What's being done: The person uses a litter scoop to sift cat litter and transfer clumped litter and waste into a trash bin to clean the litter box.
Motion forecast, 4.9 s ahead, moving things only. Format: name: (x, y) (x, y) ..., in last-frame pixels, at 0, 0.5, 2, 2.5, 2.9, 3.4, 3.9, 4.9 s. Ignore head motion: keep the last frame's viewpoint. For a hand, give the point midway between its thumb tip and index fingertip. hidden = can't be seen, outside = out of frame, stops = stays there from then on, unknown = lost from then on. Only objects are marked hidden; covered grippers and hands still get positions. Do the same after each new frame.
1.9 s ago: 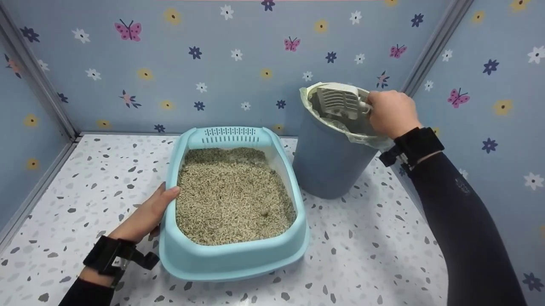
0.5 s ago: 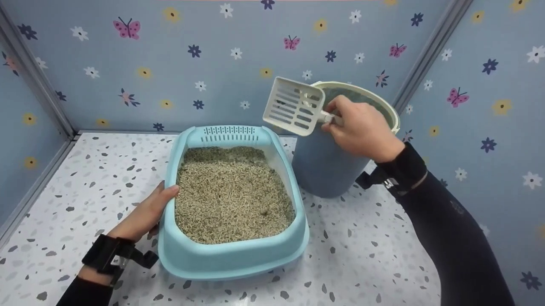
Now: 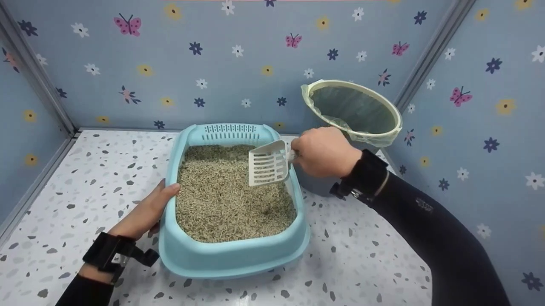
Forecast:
white slotted litter scoop: (272, 162) (251, 152) (263, 181) (280, 199) (273, 203) (270, 201) (261, 208) (220, 219)
right hand: (293, 155) (266, 145) (255, 162) (270, 168) (274, 172) (272, 173) (264, 182) (230, 208)

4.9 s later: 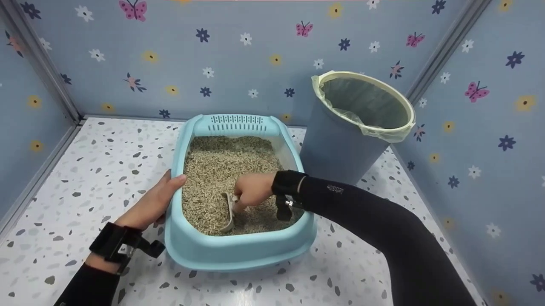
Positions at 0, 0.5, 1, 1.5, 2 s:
white slotted litter scoop: (226, 211) (219, 198) (215, 186) (213, 182) (210, 179)
right hand: (236, 200) (230, 191) (227, 181) (229, 177) (231, 173)

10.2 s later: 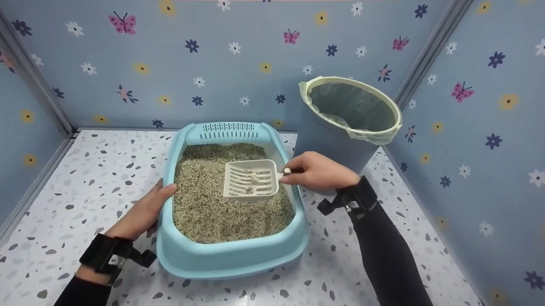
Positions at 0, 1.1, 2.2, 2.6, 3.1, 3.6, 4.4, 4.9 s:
white slotted litter scoop: hidden (264, 169) (332, 95) (347, 97) (346, 104) (346, 100) (312, 96) (251, 147)

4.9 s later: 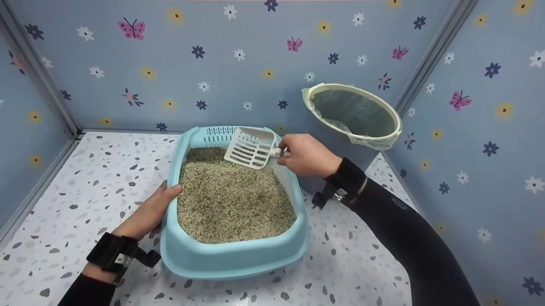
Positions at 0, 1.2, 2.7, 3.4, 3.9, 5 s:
white slotted litter scoop: (255, 149) (242, 196) stops
light blue litter box: (234, 202) (234, 202) (228, 201) (219, 201) (208, 202) (205, 199)
left hand: (175, 176) (176, 177) (171, 196) (151, 206) (122, 187) (122, 189)
right hand: (273, 153) (254, 160) (286, 187) (284, 178) (281, 193) (297, 186)

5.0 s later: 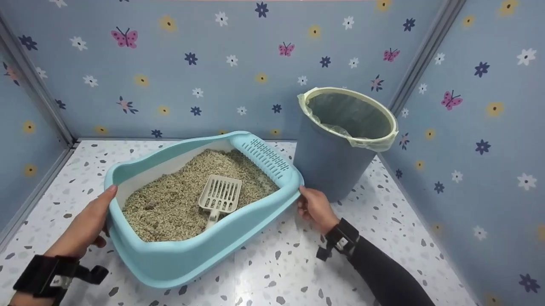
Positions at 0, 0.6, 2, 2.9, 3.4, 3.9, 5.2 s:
light blue litter box: (199, 205) (201, 203) (203, 194) (201, 190) (203, 189) (204, 191) (212, 191)
left hand: (116, 196) (119, 194) (111, 202) (116, 206) (112, 185) (126, 194) (147, 180)
right hand: (291, 190) (296, 190) (286, 178) (284, 177) (285, 195) (290, 180) (288, 187)

